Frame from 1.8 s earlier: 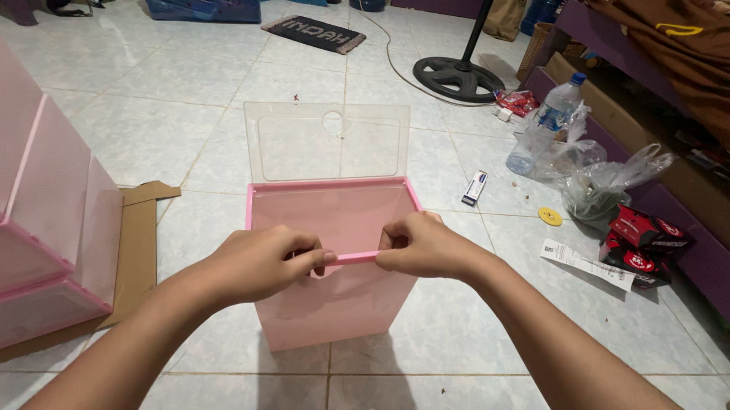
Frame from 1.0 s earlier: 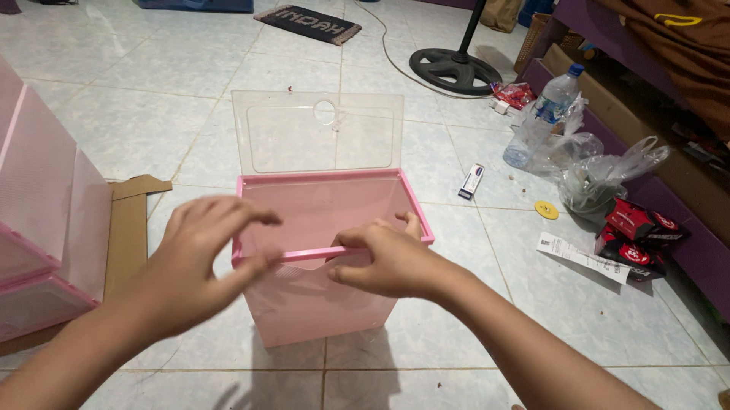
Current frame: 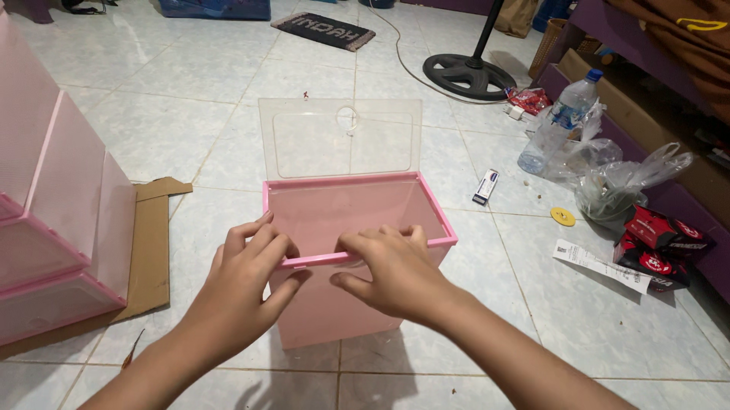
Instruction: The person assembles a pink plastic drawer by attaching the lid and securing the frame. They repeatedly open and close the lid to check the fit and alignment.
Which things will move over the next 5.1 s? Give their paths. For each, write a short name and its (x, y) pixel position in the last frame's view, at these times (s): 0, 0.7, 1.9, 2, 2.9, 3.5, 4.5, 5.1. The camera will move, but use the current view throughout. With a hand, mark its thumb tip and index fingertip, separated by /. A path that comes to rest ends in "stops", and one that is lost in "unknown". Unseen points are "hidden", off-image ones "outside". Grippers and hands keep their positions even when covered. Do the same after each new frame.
left hand: (302, 283)/(295, 259) (306, 298)/(299, 265) (339, 279)/(336, 255) (354, 265)/(364, 242) (363, 285)/(336, 261) (385, 302)/(367, 265) (369, 291)/(355, 282) (370, 288)/(352, 275)
right hand: (336, 277)/(343, 254) (375, 283)/(376, 256) (387, 266)/(371, 238) (378, 264)/(363, 239) (381, 275)/(390, 261) (387, 278)/(400, 259) (383, 276)/(397, 269) (386, 272)/(411, 265)

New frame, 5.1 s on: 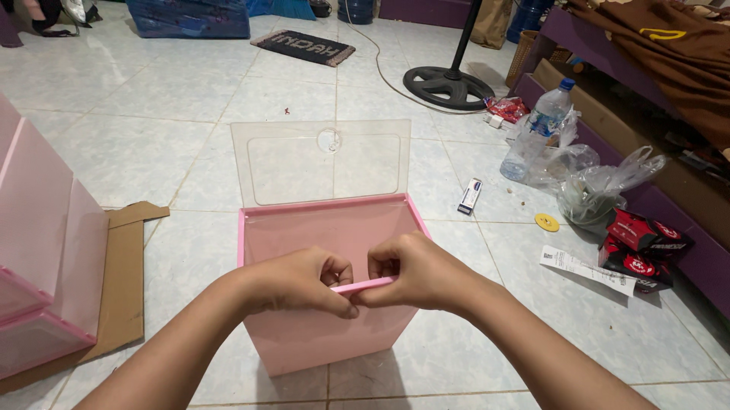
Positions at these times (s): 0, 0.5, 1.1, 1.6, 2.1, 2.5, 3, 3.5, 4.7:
pink plastic drawer box with clear hinged lid: (331, 269) (327, 268) (329, 267) (329, 267) (331, 263) (328, 258) (328, 254) (332, 259) (348, 257)
left hand: (350, 318)/(332, 304) (341, 297)/(347, 279) (343, 297)/(349, 280) (354, 295)/(348, 287) (336, 312)/(341, 296) (337, 306)/(335, 291) (368, 286)/(340, 300) (295, 319)/(285, 299) (310, 321)/(300, 300)
right hand: (366, 300)/(392, 290) (394, 290)/(396, 277) (388, 292)/(401, 281) (396, 303)/(392, 285) (374, 309)/(378, 291) (373, 310)/(381, 282) (361, 299)/(376, 282) (375, 320)/(378, 282) (368, 308)/(374, 289)

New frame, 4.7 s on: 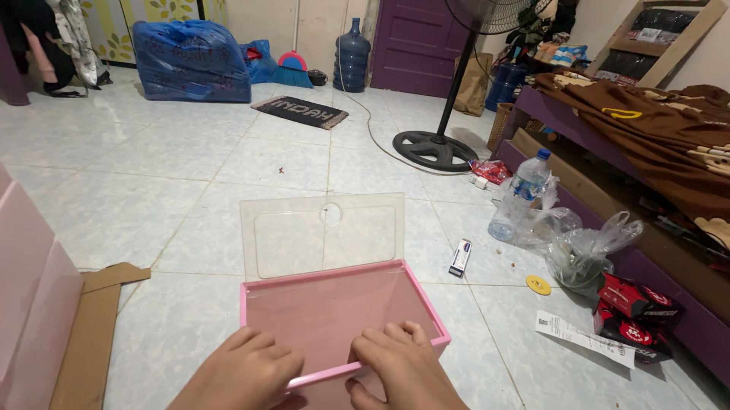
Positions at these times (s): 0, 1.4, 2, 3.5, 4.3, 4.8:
pink plastic drawer box with clear hinged lid: (338, 330) (358, 318) (363, 316) (373, 307) (352, 329) (348, 333)
left hand: (295, 404)/(285, 379) (328, 408)/(332, 341) (305, 351)/(320, 315) (375, 365)/(350, 311) (298, 388)/(303, 337) (349, 401)/(342, 344)
right hand: (358, 390)/(364, 368) (332, 384)/(361, 371) (350, 375)/(374, 361) (350, 349)/(355, 337) (386, 359)/(414, 344) (374, 388)/(383, 362)

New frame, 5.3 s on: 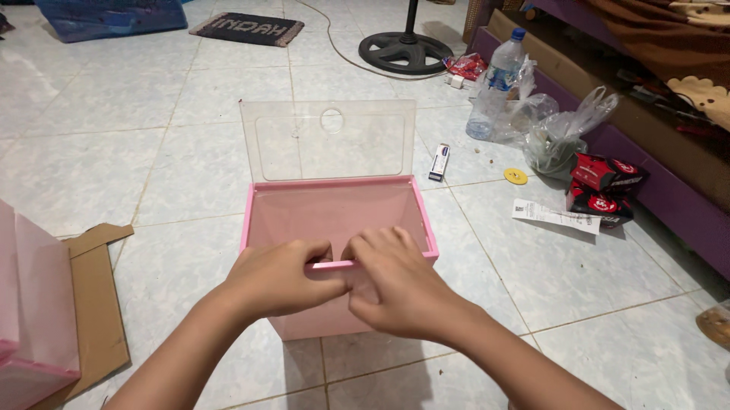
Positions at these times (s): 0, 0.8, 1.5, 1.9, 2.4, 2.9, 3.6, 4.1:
pink plastic drawer box with clear hinged lid: (336, 245) (333, 243) (313, 258) (315, 260) (318, 260) (315, 246) (333, 244) (342, 247)
left hand: (347, 290)/(320, 279) (360, 298)/(351, 268) (333, 356)/(315, 323) (326, 360)/(324, 316) (323, 340)/(333, 312) (301, 289)/(281, 271) (303, 286)/(283, 270) (339, 310)/(325, 287)
right hand: (357, 295)/(356, 266) (388, 312)/(380, 270) (347, 345)/(341, 311) (354, 354)/(347, 316) (334, 355)/(351, 319) (375, 297)/(371, 283) (373, 284)/(374, 252) (370, 250)/(374, 259)

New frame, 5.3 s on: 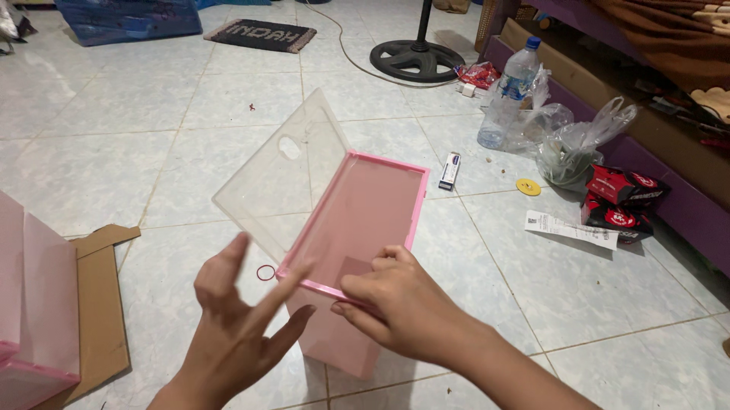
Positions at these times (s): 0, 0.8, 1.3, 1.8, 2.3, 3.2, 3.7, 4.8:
pink plastic drawer box with clear hinged lid: (351, 245) (355, 252) (362, 252) (367, 276) (368, 286) (355, 282) stops
left hand: (310, 302)/(293, 251) (340, 313)/(348, 249) (340, 240)/(304, 202) (318, 230)/(322, 249) (376, 275)/(360, 230) (351, 274)/(355, 250) (347, 278)/(356, 265) (379, 317)/(373, 287)
right hand: (339, 313)/(362, 311) (439, 245)/(448, 239) (351, 262)/(345, 219) (356, 296)/(376, 218) (399, 236)/(399, 196) (378, 287)/(387, 263) (380, 283)/(379, 285) (409, 236)/(401, 197)

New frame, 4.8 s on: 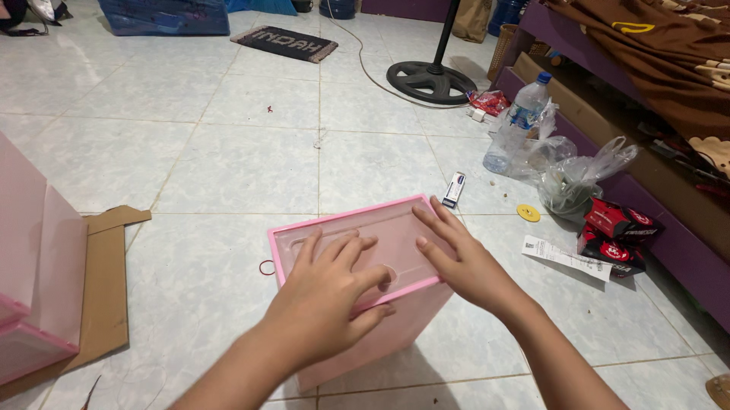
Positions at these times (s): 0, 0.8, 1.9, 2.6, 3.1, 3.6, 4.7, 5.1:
pink plastic drawer box with clear hinged lid: (363, 282) (345, 262) (339, 280) (367, 276) (370, 268) (368, 272) (365, 299) (385, 299)
left hand: (383, 316)/(379, 287) (368, 270)/(356, 226) (403, 365)/(369, 279) (302, 306)/(298, 238) (319, 299)/(311, 225) (310, 340)/(287, 293) (290, 250)/(280, 244) (312, 253)/(299, 237)
right hand: (417, 243)/(412, 206) (384, 272)/(390, 231) (382, 272)/(361, 239) (384, 296)/(376, 267) (421, 278)/(434, 231) (417, 310)/(432, 272) (437, 241)/(429, 245) (421, 239)/(436, 192)

